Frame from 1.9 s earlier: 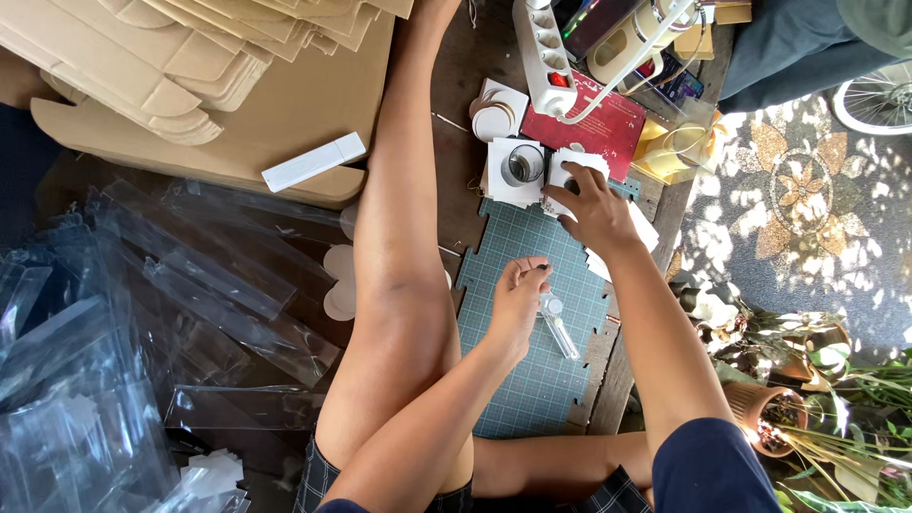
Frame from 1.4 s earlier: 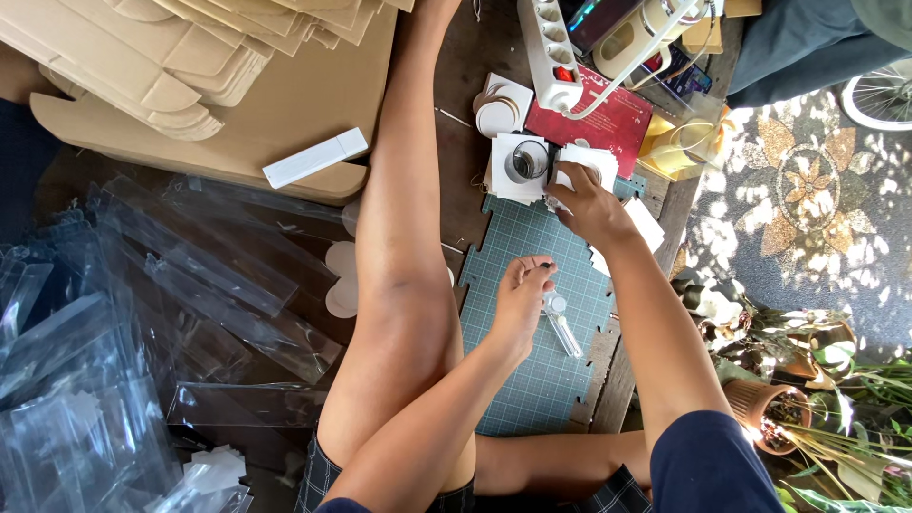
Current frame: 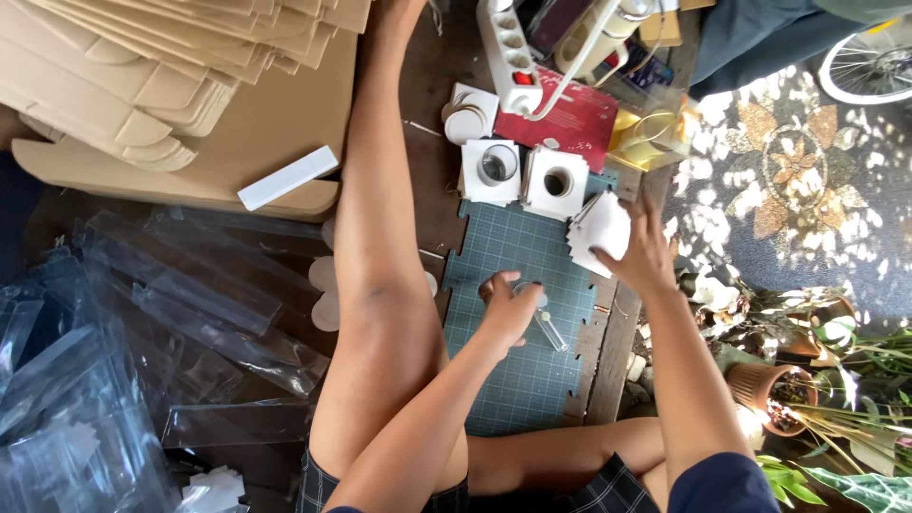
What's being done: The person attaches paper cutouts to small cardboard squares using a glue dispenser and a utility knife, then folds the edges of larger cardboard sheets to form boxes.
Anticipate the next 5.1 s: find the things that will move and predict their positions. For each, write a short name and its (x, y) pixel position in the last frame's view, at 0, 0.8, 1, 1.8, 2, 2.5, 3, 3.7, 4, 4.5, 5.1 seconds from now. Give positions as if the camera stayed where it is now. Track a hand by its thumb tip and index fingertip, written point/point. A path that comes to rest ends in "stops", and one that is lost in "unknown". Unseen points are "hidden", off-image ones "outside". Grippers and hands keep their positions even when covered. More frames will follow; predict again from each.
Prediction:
clear plastic circle cutter: (546, 323) (546, 323) (546, 323) (535, 299) (559, 291) (534, 324) (521, 320) stops
white notched card square: (604, 225) (606, 231) (580, 255) (497, 269) (501, 275) (510, 311) (515, 313) stops
left hand: (540, 287)/(519, 277) (515, 272)/(514, 274) (506, 251)/(520, 270) (469, 279)/(460, 250) (473, 278)/(470, 248) (488, 303)/(491, 282) (492, 309)/(494, 285) (491, 310)/(492, 286) (494, 308)/(491, 284) (489, 303)/(493, 286) (493, 308)/(490, 279)
right hand: (592, 251)/(625, 202) (633, 244)/(630, 236) (612, 270)/(600, 267) (530, 302)/(538, 288) (555, 295)/(563, 283) (523, 330)/(529, 316) (520, 325)/(527, 311) (512, 329)/(526, 311) (509, 330)/(524, 310) stops

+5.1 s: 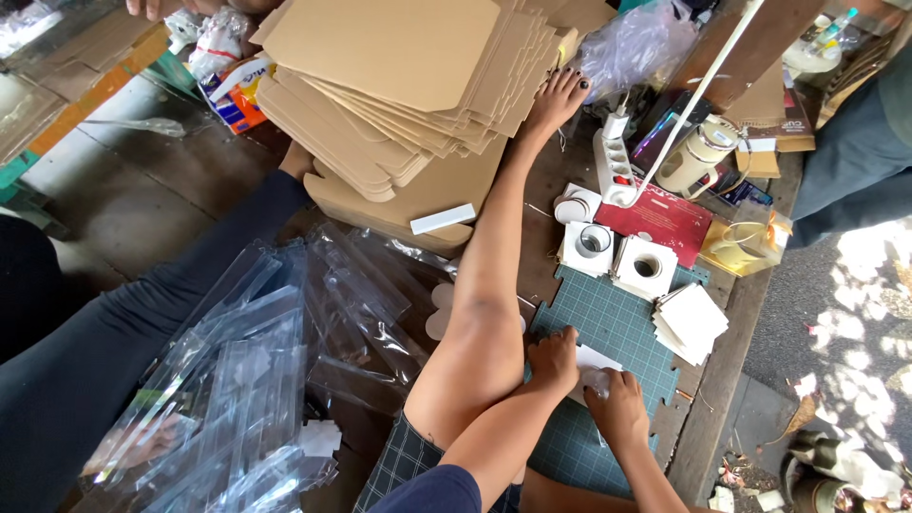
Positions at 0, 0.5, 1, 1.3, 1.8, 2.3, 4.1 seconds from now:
left hand: (571, 363)/(572, 337) (575, 372)/(578, 343) (572, 361)/(576, 344) (575, 365)/(569, 335) (573, 364)/(553, 305) (573, 367)/(554, 306) outside
right hand: (589, 392)/(604, 371) (593, 395)/(603, 375) (583, 390)/(606, 373) (585, 385)/(602, 373) (585, 384)/(601, 373) (585, 387)/(604, 377) outside

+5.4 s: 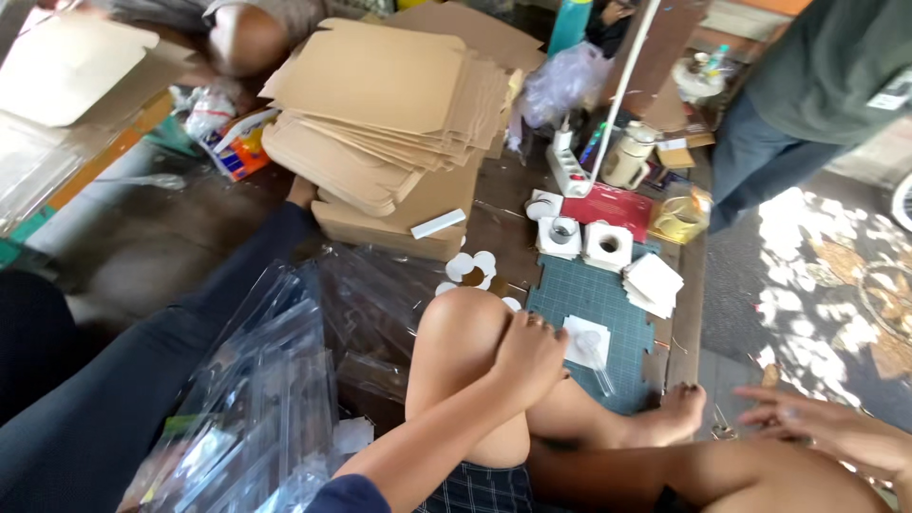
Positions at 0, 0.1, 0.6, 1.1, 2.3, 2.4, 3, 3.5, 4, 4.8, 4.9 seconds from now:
clear plastic circle cutter: (591, 352) (591, 352) (591, 352) (591, 352) (605, 368) (605, 369) (602, 371) (606, 371) (610, 368) (635, 344) (634, 344)
left hand: (569, 373)/(556, 337) (576, 369)/(558, 352) (568, 361)/(551, 334) (593, 314)/(576, 303) (597, 302)/(587, 285) (594, 300)/(582, 285) (595, 304)/(573, 294) (613, 313)/(592, 287) (618, 319)/(607, 292) (627, 322)/(625, 298) (628, 324)/(627, 299)
right hand: (778, 410)/(735, 391) (743, 434)/(716, 409) (721, 451)/(706, 447) (593, 374)/(599, 361) (593, 388)/(596, 386) (593, 387)/(596, 385) (594, 384)/(598, 384) (595, 394)/(602, 391) (599, 399)/(623, 396) (624, 355)/(645, 348) (621, 366)/(638, 362)

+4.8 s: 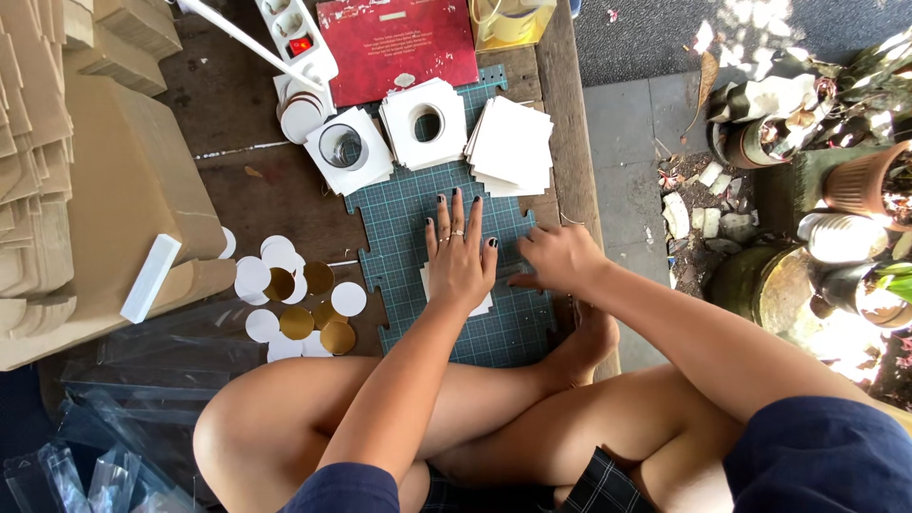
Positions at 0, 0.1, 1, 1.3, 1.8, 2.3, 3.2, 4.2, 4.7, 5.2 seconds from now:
clear plastic circle cutter: (507, 276) (509, 269) (507, 248) hidden hidden hidden hidden hidden hidden hidden
left hand: (490, 240)/(477, 199) (492, 242)/(480, 200) (499, 261)/(490, 202) (503, 253)/(494, 201) (498, 265)/(494, 205) (506, 271)/(492, 210) (502, 258)/(497, 225) (508, 274)/(505, 229) (503, 264)/(504, 213) (506, 266)/(512, 218)
right hand: (506, 278)/(528, 250) (510, 281)/(530, 257) (516, 240)/(512, 242) (489, 238)/(502, 269) (476, 226)/(487, 263) (435, 223)/(486, 189) (481, 226)/(463, 214) (469, 219)/(467, 206) (405, 244)/(397, 248) (400, 272)/(400, 268)

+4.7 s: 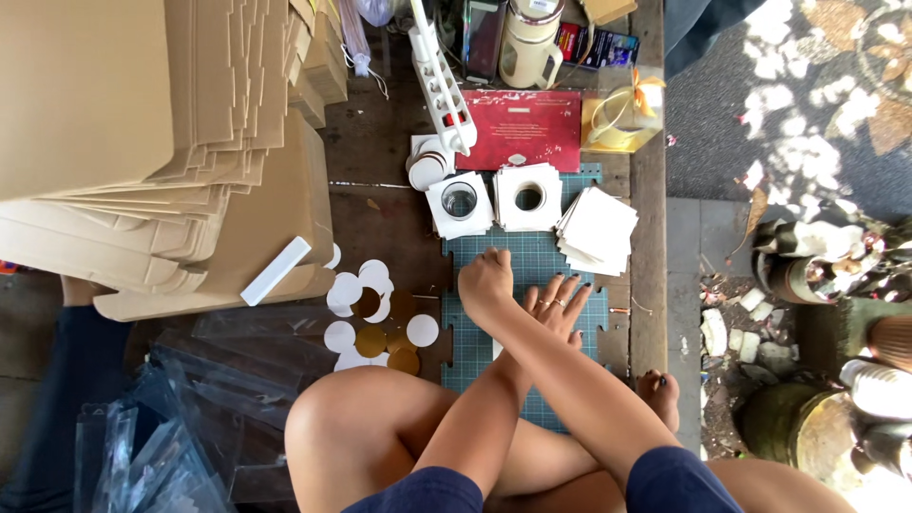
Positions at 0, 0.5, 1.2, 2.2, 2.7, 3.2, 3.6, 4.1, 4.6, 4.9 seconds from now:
clear plastic circle cutter: hidden hidden (482, 348) hidden hidden hidden (539, 391) (579, 360) (556, 348) (525, 340)
left hand: (573, 333)/(585, 287) (574, 336)/(590, 293) (581, 330)/(582, 287) (578, 331)/(573, 283) (577, 329)/(576, 280) (582, 325)/(578, 285) (584, 324)/(579, 284) (584, 325)/(579, 283) (560, 305)/(558, 268) (525, 303)/(520, 294)
right hand: (487, 294)/(477, 296) (471, 319)/(471, 315) (578, 388)/(593, 402) (506, 396)/(486, 379) (510, 405)/(487, 394) (528, 410)/(507, 409) (579, 401)/(535, 403) (629, 373)/(587, 371) (568, 349)/(567, 340) (559, 352)/(560, 341)

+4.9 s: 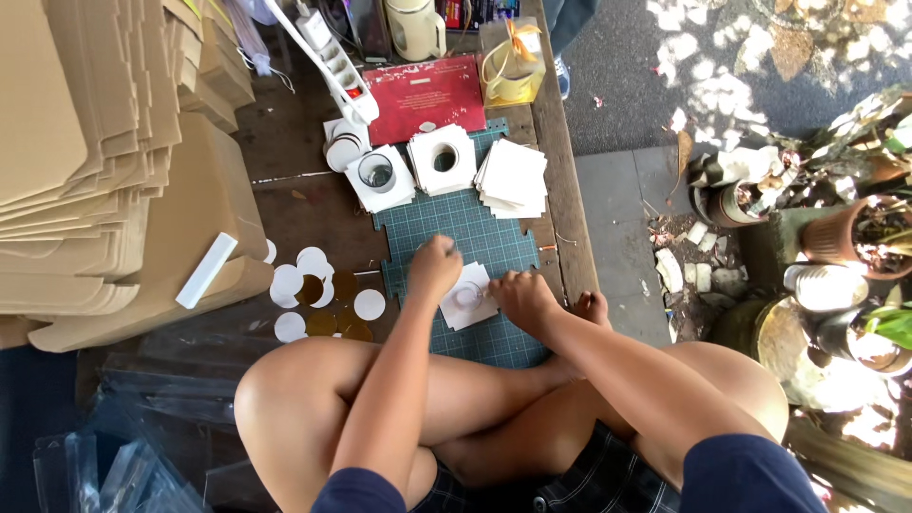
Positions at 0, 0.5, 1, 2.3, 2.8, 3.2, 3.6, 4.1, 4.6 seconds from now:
clear plastic circle cutter: (473, 294) (474, 296) (487, 251) (548, 189) (543, 186) (550, 189) (556, 189) (562, 172) (559, 168)
white notched card square: (466, 296) (467, 299) (470, 279) (432, 159) stops
white paper disc: hidden hidden hidden hidden hidden (450, 291) (360, 272) (330, 272) (330, 272)
left hand: (460, 254)/(457, 249) (450, 279)/(457, 271) (446, 273)/(449, 263) (435, 179)/(428, 187) (486, 290)/(491, 240) (496, 332)/(481, 295) (432, 288)/(392, 246) (461, 238)/(466, 191) (487, 185)/(496, 174)
right hand: (507, 297)/(505, 287) (506, 290)/(503, 286) (533, 271)/(526, 273) (592, 226)/(587, 236) (583, 220)/(582, 230) (581, 226)/(589, 236) (589, 222)/(594, 236) (595, 211)/(592, 217) (599, 204)/(589, 209)

